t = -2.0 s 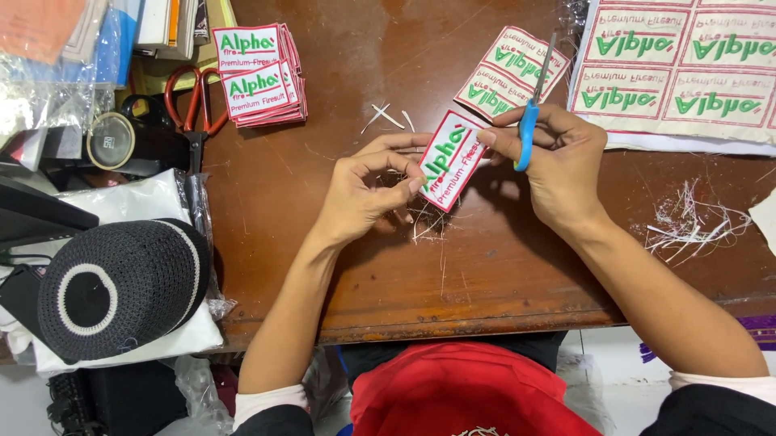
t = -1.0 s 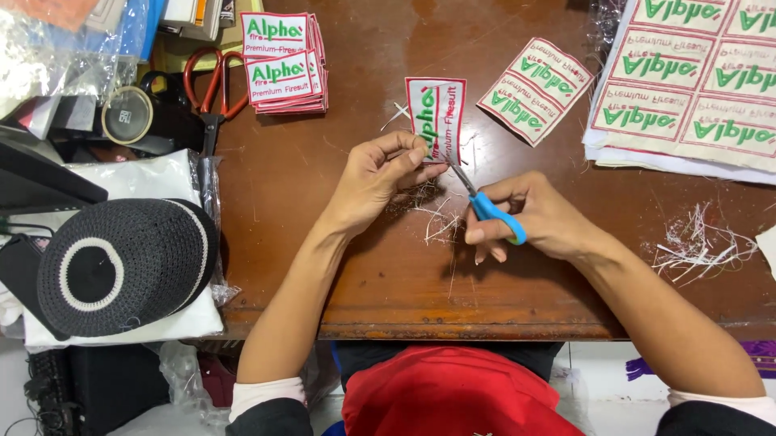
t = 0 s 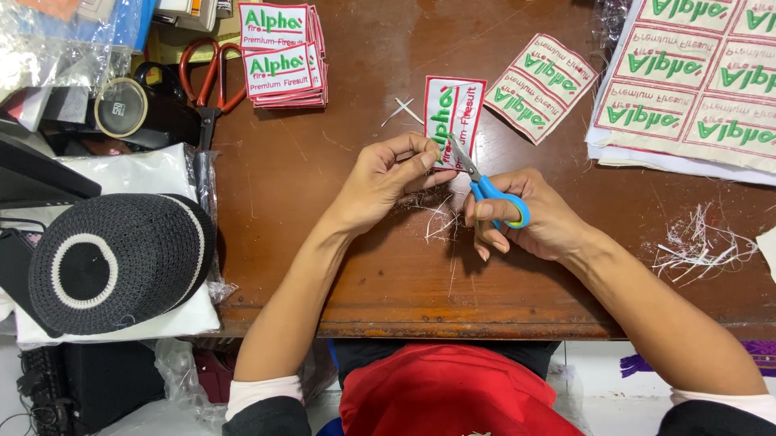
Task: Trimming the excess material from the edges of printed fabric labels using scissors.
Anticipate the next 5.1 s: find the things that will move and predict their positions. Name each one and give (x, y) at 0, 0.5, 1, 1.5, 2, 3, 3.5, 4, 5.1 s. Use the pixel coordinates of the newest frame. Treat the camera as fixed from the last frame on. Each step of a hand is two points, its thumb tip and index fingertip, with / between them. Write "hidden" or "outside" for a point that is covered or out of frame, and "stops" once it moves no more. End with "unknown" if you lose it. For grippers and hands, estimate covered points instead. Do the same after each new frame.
blue-handled scissors: (479, 180) (483, 175) (486, 179) (558, 140) (580, 114) (519, 157) (479, 191) (479, 182) (479, 181)
single white Alpha fabric label with red border: (453, 122) (456, 120) (461, 116) (465, 129) (504, 115) (411, 123) (417, 144) (423, 148) (422, 148)
left hand: (438, 154)/(443, 157) (435, 154)/(441, 159) (435, 160)/(442, 164) (446, 172)/(451, 174) (435, 188)/(435, 186) (420, 151)/(400, 113) (434, 161)/(416, 114) (434, 160)/(407, 96) (440, 160)/(407, 86)
right hand: (470, 210)/(475, 223) (485, 199)/(471, 216) (494, 204)/(472, 224) (500, 159)/(520, 146) (510, 127)/(540, 119) (482, 196)/(492, 183) (469, 234)/(468, 226) (483, 221)/(466, 226) (483, 214)/(461, 221)

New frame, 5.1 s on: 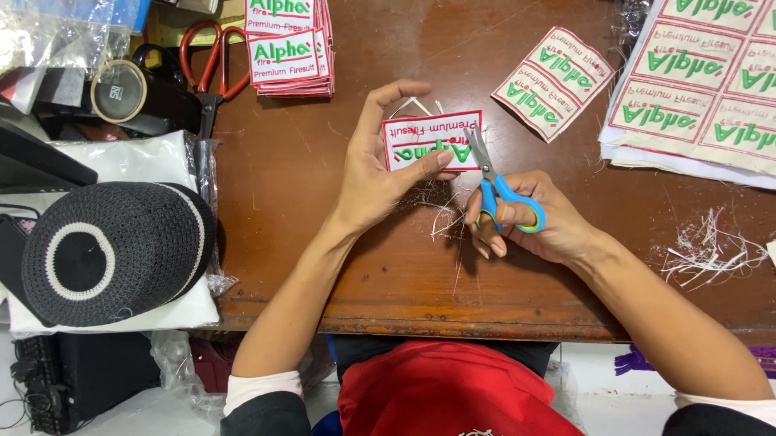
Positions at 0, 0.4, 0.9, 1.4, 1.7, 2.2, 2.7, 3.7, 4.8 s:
blue-handled scissors: (491, 178) (486, 186) (479, 198) (475, 202) (476, 196) (481, 193) (475, 199) (484, 187) (581, 119)
single white Alpha fabric label with red border: (434, 143) (436, 141) (426, 148) (420, 147) (418, 146) (422, 149) (423, 134) (440, 137) (500, 121)
left hand: (452, 155)/(421, 77) (458, 154)/(450, 117) (453, 152)/(447, 135) (447, 145)/(443, 138) (442, 143)/(438, 136) (446, 145)/(444, 139) (437, 132)/(434, 122) (450, 140)/(451, 129) (441, 153)/(437, 157)
right hand: (494, 213)/(470, 219) (468, 226)/(465, 206) (459, 243)/(458, 221) (458, 247)/(458, 228) (465, 239)/(461, 231) (469, 232)/(463, 226) (464, 242)/(469, 241) (473, 219)/(464, 224) (524, 128)/(552, 125)

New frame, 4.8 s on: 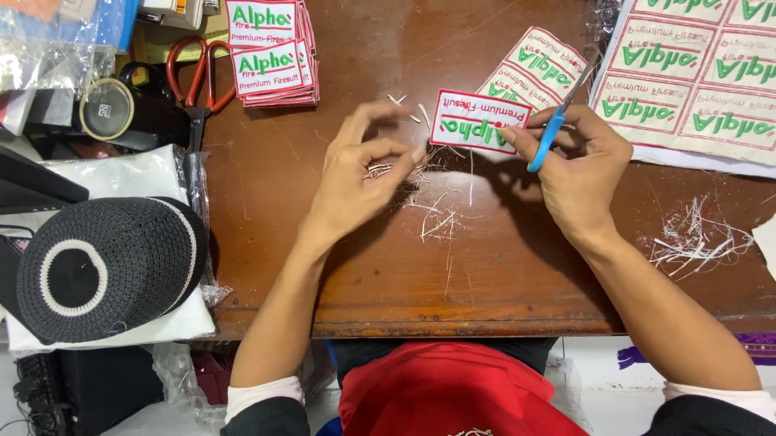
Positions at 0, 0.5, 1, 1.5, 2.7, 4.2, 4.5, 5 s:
blue-handled scissors: (558, 116) (533, 138) (528, 139) (511, 149) (518, 144) (521, 139) (520, 140) (513, 157)
single white Alpha fabric label with red border: (480, 122) (456, 151) (442, 165) (431, 187) (432, 169) (434, 168) (437, 170) (438, 159)
left hand: (423, 156)/(419, 160) (439, 161)/(407, 101) (448, 175)/(443, 146) (448, 181)/(452, 166) (457, 167)/(456, 168) (453, 165)/(450, 146) (457, 173)/(454, 150) (459, 170)/(459, 166)
right hand: (503, 128)/(531, 124) (474, 161)/(500, 145) (480, 162)/(495, 146) (465, 180)/(475, 162) (467, 171)/(481, 158) (472, 163)/(487, 152) (471, 165)/(486, 154) (469, 171)/(480, 161)

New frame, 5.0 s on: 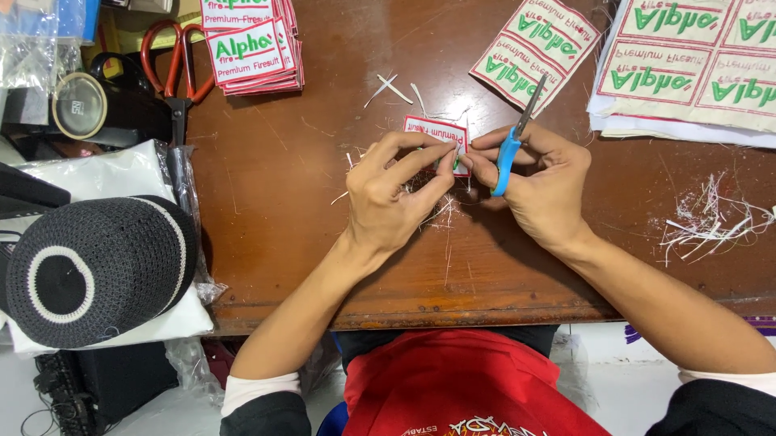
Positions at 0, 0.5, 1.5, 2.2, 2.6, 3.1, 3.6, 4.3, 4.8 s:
blue-handled scissors: (512, 140) (503, 150) (463, 193) (463, 190) (462, 188) (462, 189) (461, 191) (457, 193) (456, 214)
single white Alpha fabric label with red border: (430, 145) (426, 147) (380, 161) (381, 165) (388, 163) stops
left hand: (453, 157)/(453, 153) (447, 157)/(450, 154) (404, 136)/(407, 127) (404, 142)/(410, 134) stops
right hand: (464, 157)/(476, 146) (458, 164)/(471, 149) (457, 244)/(454, 233) (471, 230)/(461, 238) (477, 228)/(458, 237) (473, 234)/(459, 235) (471, 235)/(463, 240) (458, 243)/(446, 233) (445, 264)/(446, 250)

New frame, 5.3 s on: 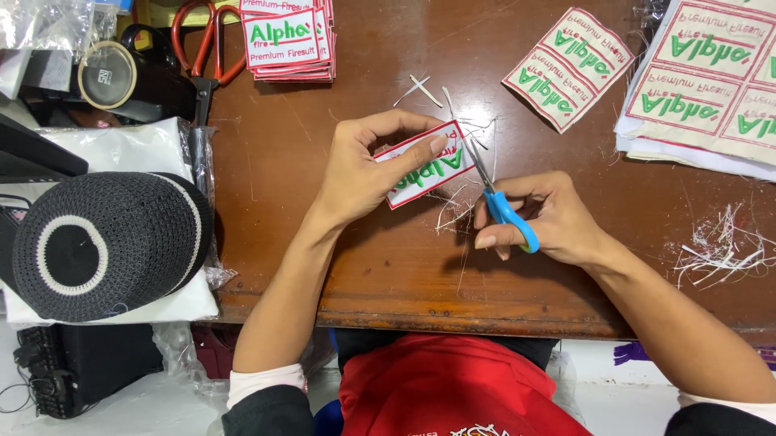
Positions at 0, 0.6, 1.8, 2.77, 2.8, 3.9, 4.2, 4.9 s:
blue-handled scissors: (493, 196) (488, 197) (488, 214) (481, 217) stops
single white Alpha fabric label with red border: (423, 165) (428, 163) (403, 183) (399, 186) (399, 186) (396, 186) (397, 187) (389, 193)
left hand: (448, 144)/(449, 127) (453, 143)/(448, 115) (428, 178)/(435, 165) (419, 184)/(426, 174) (419, 184)/(426, 175) (415, 180)/(423, 171) (417, 182)/(427, 174) (409, 185)/(418, 180)
right hand: (477, 243)/(480, 226) (471, 241)/(474, 228) (490, 259)/(491, 259) (481, 262)/(485, 259) (480, 262)/(484, 259) (480, 265)/(479, 257) (480, 265)/(479, 258) (475, 273)/(478, 258)

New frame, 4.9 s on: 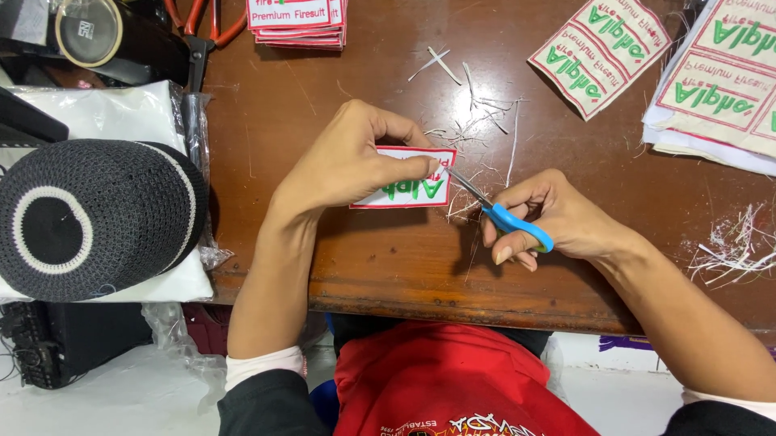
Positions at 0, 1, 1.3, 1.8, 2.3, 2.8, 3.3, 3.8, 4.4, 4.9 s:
blue-handled scissors: (493, 210) (513, 188) (567, 132) (573, 131) (564, 128) (562, 150) (510, 168) stops
single white Alpha fabric label with red border: (405, 177) (402, 171) (446, 158) (484, 158) (487, 169) (474, 150) (476, 144) (480, 144) stops
left hand: (428, 169)/(436, 164) (426, 161)/(428, 166) (472, 144)/(473, 121) (509, 158)/(521, 129) (508, 142)/(507, 139) (477, 108)/(475, 109) stops
right hand: (490, 265)/(492, 250) (502, 242)/(502, 222) (508, 164)/(521, 151) (520, 156)/(535, 137) (517, 159)/(528, 143) (521, 188)/(532, 182) (492, 205)/(492, 216) (493, 202)/(490, 207) (493, 200)/(494, 209) (491, 195)/(489, 207)

